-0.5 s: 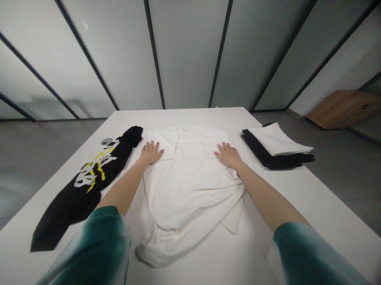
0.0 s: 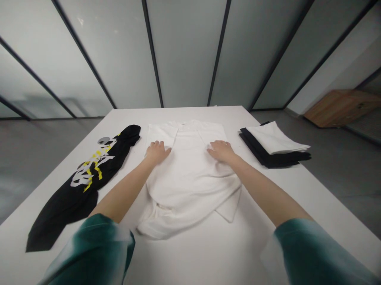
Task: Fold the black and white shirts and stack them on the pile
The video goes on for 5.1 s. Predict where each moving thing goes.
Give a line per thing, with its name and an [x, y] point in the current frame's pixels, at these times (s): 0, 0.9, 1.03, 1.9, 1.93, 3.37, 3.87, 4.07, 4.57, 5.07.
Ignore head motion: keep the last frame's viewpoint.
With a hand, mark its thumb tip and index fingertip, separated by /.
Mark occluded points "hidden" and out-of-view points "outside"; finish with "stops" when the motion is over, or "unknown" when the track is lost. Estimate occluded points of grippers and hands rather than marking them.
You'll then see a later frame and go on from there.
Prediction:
white shirt: [189, 174] [187, 160] [188, 159] [189, 156] [189, 156] [194, 166] [193, 168] [193, 166] [191, 169] [190, 171]
left hand: [169, 149]/[162, 144] [172, 149]/[164, 140] [170, 149]/[164, 142] [155, 183]/[157, 176] [154, 182]/[155, 175] unknown
right hand: [208, 150]/[210, 144] [201, 146]/[205, 139] [211, 143]/[211, 138] [231, 165]/[232, 165] [233, 165]/[233, 164] [239, 182]/[240, 180] [241, 181]/[241, 181] [240, 182]/[241, 182] [249, 176]/[250, 176] [249, 201]/[246, 198]

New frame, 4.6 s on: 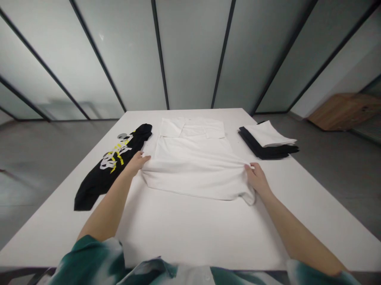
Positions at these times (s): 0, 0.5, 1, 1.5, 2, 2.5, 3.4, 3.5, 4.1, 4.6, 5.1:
white shirt: [195, 160] [195, 160] [192, 144] [193, 151] [194, 158] [196, 148] [191, 159] [191, 159] [193, 159] [193, 153] [193, 151]
left hand: [152, 156]/[148, 153] [141, 181]/[146, 171] [152, 154]/[150, 149] [148, 170]/[148, 169] [155, 152]/[154, 154] [150, 131]/[149, 131] [148, 170]/[147, 163] [148, 162]/[144, 157] [152, 143]/[151, 144] [148, 130]/[147, 130] [160, 141]/[157, 135]
right hand: [245, 165]/[246, 166] [243, 183]/[241, 182] [236, 149]/[235, 145] [236, 169]/[236, 169] [227, 157]/[225, 155] [242, 132]/[243, 130] [230, 166]/[233, 160] [233, 159]/[235, 156] [234, 142]/[234, 142] [233, 126]/[234, 127] [222, 136]/[224, 130]

